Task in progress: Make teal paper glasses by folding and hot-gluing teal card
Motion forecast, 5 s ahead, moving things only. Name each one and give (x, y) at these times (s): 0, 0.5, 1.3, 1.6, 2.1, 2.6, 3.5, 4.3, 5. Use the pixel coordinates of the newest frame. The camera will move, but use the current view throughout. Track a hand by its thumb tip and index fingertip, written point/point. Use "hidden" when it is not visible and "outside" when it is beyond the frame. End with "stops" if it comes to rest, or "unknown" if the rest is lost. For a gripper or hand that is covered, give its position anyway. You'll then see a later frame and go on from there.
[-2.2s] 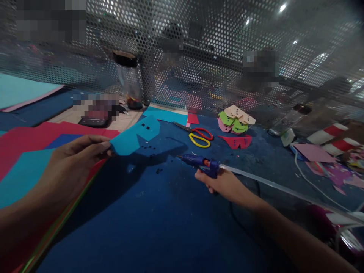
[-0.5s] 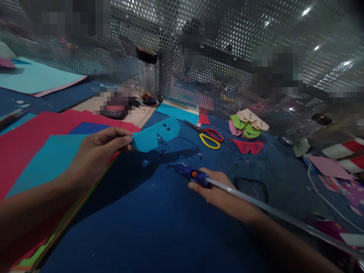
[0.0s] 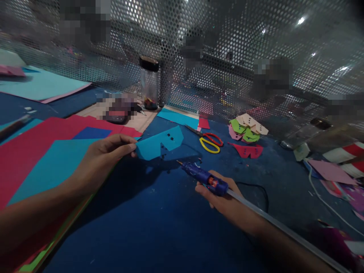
teal paper glasses cutout: (160, 143) (165, 150) (166, 152) (166, 152) (166, 152) (166, 152) (170, 154) (174, 157) (176, 161)
blue hot glue gun: (205, 177) (210, 177) (208, 177) (207, 177) (207, 178) (208, 178) (196, 193) (190, 187) (192, 188)
left hand: (137, 144)/(136, 146) (141, 151)/(140, 153) (142, 152)/(141, 155) (141, 152)/(141, 154) (143, 152)/(142, 155) (142, 152)/(142, 154) (147, 154)/(147, 156) (151, 159)/(150, 161) (151, 161)/(151, 164)
right hand: (197, 186)/(201, 189) (201, 184)/(206, 185) (200, 184)/(206, 185) (200, 184)/(205, 186) (199, 185)/(204, 186) (199, 184)/(204, 186) (193, 201)/(194, 196) (188, 194)/(188, 189) (190, 194)/(190, 190)

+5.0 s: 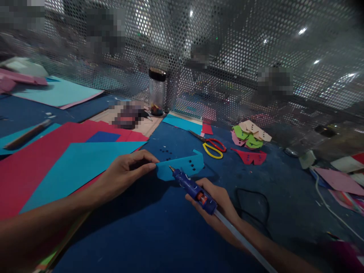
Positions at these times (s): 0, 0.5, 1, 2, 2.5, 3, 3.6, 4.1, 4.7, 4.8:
teal paper glasses cutout: (180, 165) (180, 166) (180, 165) (180, 165) (179, 164) (170, 147) (158, 131) (153, 126) stops
blue hot glue gun: (196, 192) (194, 192) (195, 192) (196, 192) (199, 190) (200, 189) (198, 177) (188, 166) stops
left hand: (157, 164)/(157, 167) (156, 165)/(157, 168) (157, 165)/(157, 168) (156, 165)/(157, 167) (156, 163)/(156, 166) (149, 151)/(149, 152) (139, 139)/(138, 140) (135, 135)/(134, 136) (136, 136)/(135, 137) (137, 136)/(136, 139)
right hand: (193, 198)/(193, 194) (193, 199)/(193, 195) (192, 198)/(195, 196) (193, 199)/(199, 198) (188, 196)/(195, 196) (189, 195)/(195, 194) (191, 185)/(195, 187) (183, 173)/(188, 178) stops

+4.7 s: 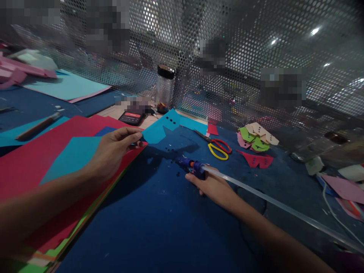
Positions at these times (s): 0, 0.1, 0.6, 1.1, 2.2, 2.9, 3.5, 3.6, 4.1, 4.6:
teal paper glasses cutout: (162, 127) (161, 127) (162, 127) (163, 128) (178, 150) (181, 155) stops
blue hot glue gun: (192, 167) (191, 167) (191, 167) (190, 167) (199, 175) (195, 179) (193, 179) stops
left hand: (144, 134)/(143, 135) (144, 134)/(143, 136) (145, 135)/(143, 136) (145, 135)/(144, 137) (157, 150)/(157, 152) (159, 154)/(159, 156) stops
right hand: (187, 175)/(193, 178) (187, 175)/(192, 178) (186, 174)/(191, 178) (186, 175)/(192, 178) (189, 184)/(194, 182) (191, 185)/(192, 182) stops

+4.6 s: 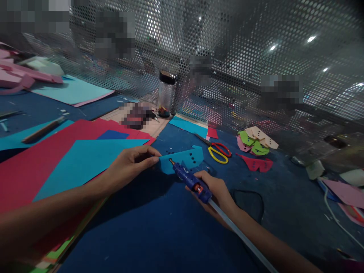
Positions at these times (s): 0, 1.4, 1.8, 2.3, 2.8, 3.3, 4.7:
teal paper glasses cutout: (181, 159) (180, 156) (180, 156) (180, 156) (179, 155) (180, 155) (156, 125)
blue hot glue gun: (192, 183) (192, 183) (192, 183) (193, 183) (193, 183) (195, 182) (198, 164)
left hand: (160, 158)/(160, 160) (160, 156)/(159, 159) (160, 156)/(159, 159) (159, 156)/(159, 158) (160, 156)/(158, 159) (160, 156)/(158, 158) (139, 134)/(139, 132)
right hand: (193, 189)/(191, 181) (197, 191)/(193, 183) (197, 191)/(195, 186) (197, 190)/(196, 186) (198, 191)/(197, 187) (195, 188)/(196, 186) (192, 170)/(194, 175)

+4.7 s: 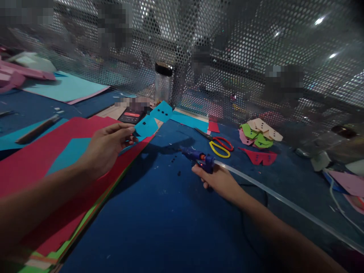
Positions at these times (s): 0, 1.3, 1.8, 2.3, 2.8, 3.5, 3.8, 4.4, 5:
teal paper glasses cutout: (154, 121) (149, 115) (155, 120) (168, 134) (171, 137) stops
blue hot glue gun: (200, 159) (189, 152) (197, 152) (192, 160) (188, 165) stops
left hand: (136, 130)/(136, 128) (133, 125)/(131, 125) (137, 129)/(136, 129) (148, 138)/(149, 140) (150, 141)/(151, 141) stops
right hand: (193, 166)/(196, 170) (185, 160)/(190, 164) (187, 160)/(190, 165) (182, 168)/(188, 169) (185, 173)/(187, 168) (188, 173)/(186, 166) stops

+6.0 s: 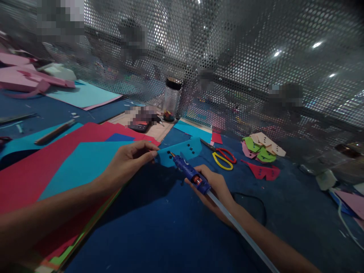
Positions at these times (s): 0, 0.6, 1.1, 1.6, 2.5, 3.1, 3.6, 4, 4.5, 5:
blue hot glue gun: (192, 175) (192, 175) (191, 178) (190, 178) (190, 178) (190, 178) (190, 177) (201, 170) (194, 175) (194, 183)
right hand: (193, 183)/(192, 177) (193, 184)/(191, 178) (191, 185)/(190, 179) (190, 185)/(189, 179) (190, 185)/(189, 178) (190, 184)/(189, 178) (190, 183)/(189, 178) (190, 177)/(193, 177) (186, 183)/(191, 182) (185, 189)/(190, 191)

